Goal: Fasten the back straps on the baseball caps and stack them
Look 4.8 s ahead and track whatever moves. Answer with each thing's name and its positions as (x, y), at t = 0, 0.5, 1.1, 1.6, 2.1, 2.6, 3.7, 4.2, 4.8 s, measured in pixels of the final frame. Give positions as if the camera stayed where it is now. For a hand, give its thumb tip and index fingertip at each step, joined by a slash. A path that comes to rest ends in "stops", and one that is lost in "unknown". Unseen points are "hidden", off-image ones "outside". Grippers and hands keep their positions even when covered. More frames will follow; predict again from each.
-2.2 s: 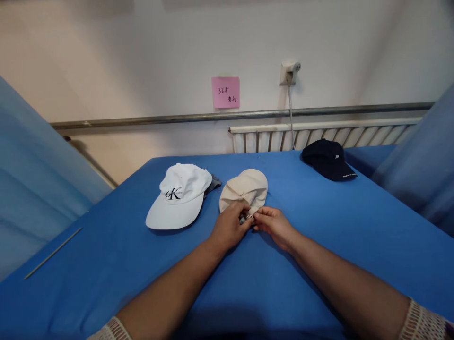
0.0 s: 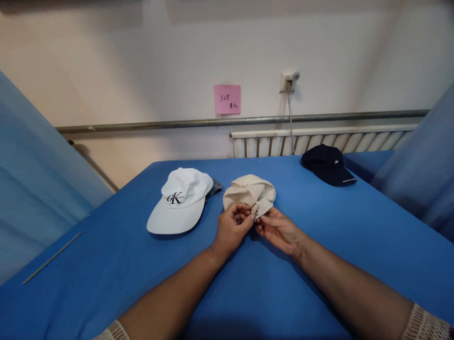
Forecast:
left hand: (256, 215)/(250, 211) (256, 213)/(250, 212) (260, 214)/(254, 214) (260, 219)/(258, 211) (260, 219)/(260, 209) (263, 219)/(263, 210) (260, 216)/(255, 219) (256, 216)/(250, 221) (256, 216)/(251, 220)
right hand: (259, 219)/(258, 205) (257, 219)/(260, 220) (263, 213)/(265, 208) (263, 213)/(265, 211) (264, 216)/(267, 216) (265, 213)/(269, 214) (262, 213)/(267, 212) (259, 216)/(263, 214) (259, 215)/(263, 214)

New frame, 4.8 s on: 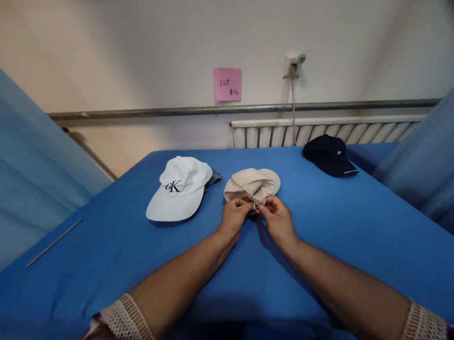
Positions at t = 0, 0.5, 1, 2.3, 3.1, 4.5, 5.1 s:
left hand: (254, 205)/(249, 209) (253, 206)/(248, 210) (255, 203)/(254, 200) (256, 209)/(258, 202) (259, 214)/(261, 203) (254, 210)/(259, 208) (257, 214)/(262, 214)
right hand: (257, 204)/(261, 203) (256, 206)/(258, 204) (259, 204)/(262, 203) (261, 205)/(264, 204) (265, 201)/(269, 201) (265, 201)/(261, 202) (265, 195)/(268, 199)

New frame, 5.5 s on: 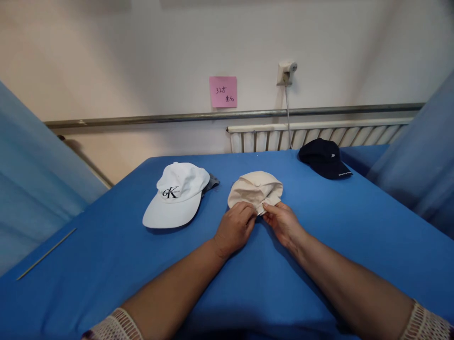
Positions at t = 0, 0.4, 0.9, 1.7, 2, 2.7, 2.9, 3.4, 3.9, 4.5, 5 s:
beige baseball cap: (256, 190) (257, 191) (257, 191) (252, 200) (252, 200) (239, 201) (238, 206) (243, 213) (261, 201) (258, 200) (250, 202)
left hand: (255, 217)/(257, 219) (257, 222)/(259, 222) (259, 224)/(260, 222) (238, 199)/(237, 194) (235, 202)/(233, 193) (219, 188)/(212, 178) (219, 191)/(212, 179) (229, 199)/(224, 186) (232, 205)/(230, 200) (236, 201)/(236, 202) (222, 197)/(222, 199)
right hand: (262, 203)/(264, 201) (264, 209)/(265, 204) (263, 204)/(265, 199) (250, 221)/(248, 213) (248, 221)/(248, 214) (255, 212)/(253, 212) (252, 224)/(255, 225) (258, 205)/(254, 202) (286, 191)/(286, 191) (280, 196)/(283, 194) (274, 203)/(274, 202)

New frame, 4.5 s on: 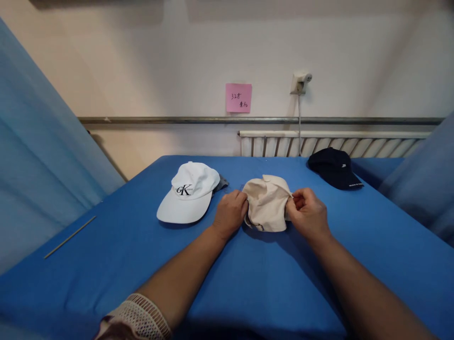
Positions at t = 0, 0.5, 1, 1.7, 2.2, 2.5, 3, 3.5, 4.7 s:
beige baseball cap: (267, 202) (260, 204) (261, 204) (261, 212) (263, 214) (264, 213) (254, 207) (265, 185) (258, 200)
left hand: (246, 201)/(246, 202) (232, 197)/(232, 198) (233, 200)/(233, 198) (244, 200)/(242, 193) (233, 204)/(238, 196) (235, 213)/(238, 210) (222, 191)/(224, 190) (230, 194)/(227, 194) (231, 197)/(231, 186)
right hand: (290, 200)/(293, 198) (283, 206)/(284, 206) (282, 206)/(283, 206) (274, 210)/(274, 214) (290, 202)/(293, 202) (289, 202)/(293, 201) (282, 208)/(282, 209) (292, 203)/(290, 199) (289, 207)/(286, 206)

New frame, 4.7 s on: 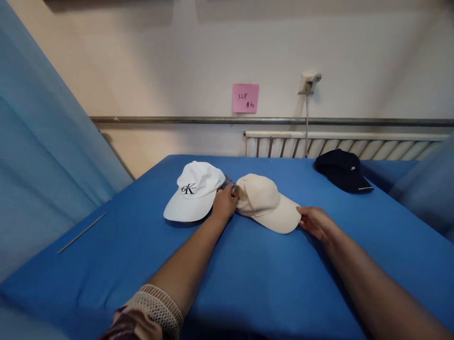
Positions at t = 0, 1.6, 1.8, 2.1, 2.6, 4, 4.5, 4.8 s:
beige baseball cap: (264, 201) (262, 202) (264, 199) (264, 199) (263, 196) (419, 220) (413, 218) (414, 223)
left hand: (237, 198)/(237, 186) (230, 186)/(231, 185) (231, 191)/(230, 190) (231, 193)/(231, 194) (229, 190)/(230, 191) (255, 210)/(255, 212) stops
right hand: (295, 210)/(293, 208) (296, 207)/(296, 206) (297, 206)/(296, 205) (297, 206)/(295, 204) (297, 205)/(296, 204) outside outside unknown

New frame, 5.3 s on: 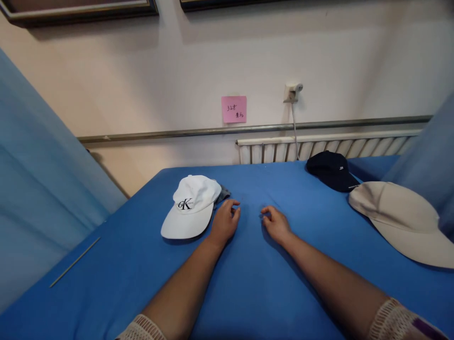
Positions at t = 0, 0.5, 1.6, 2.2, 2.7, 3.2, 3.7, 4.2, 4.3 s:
white CK baseball cap: (191, 205) (193, 201) (262, 201) (266, 197) (260, 199) (259, 199) (258, 197) (252, 199) (251, 199)
left hand: (238, 209)/(240, 205) (214, 208)/(200, 187) (232, 203)/(237, 199) (255, 210)/(259, 204) (269, 230)/(271, 232) (262, 233)/(266, 233) (264, 229)/(267, 231) (262, 222)/(264, 219) (262, 222)/(263, 219)
right hand: (263, 220)/(261, 214) (265, 224)/(262, 222) (286, 197)/(282, 200) (284, 204)/(286, 200) (282, 207)/(284, 206) (279, 230)/(281, 225) (278, 226)/(278, 225) (276, 213)/(277, 215) (275, 213)/(276, 215)

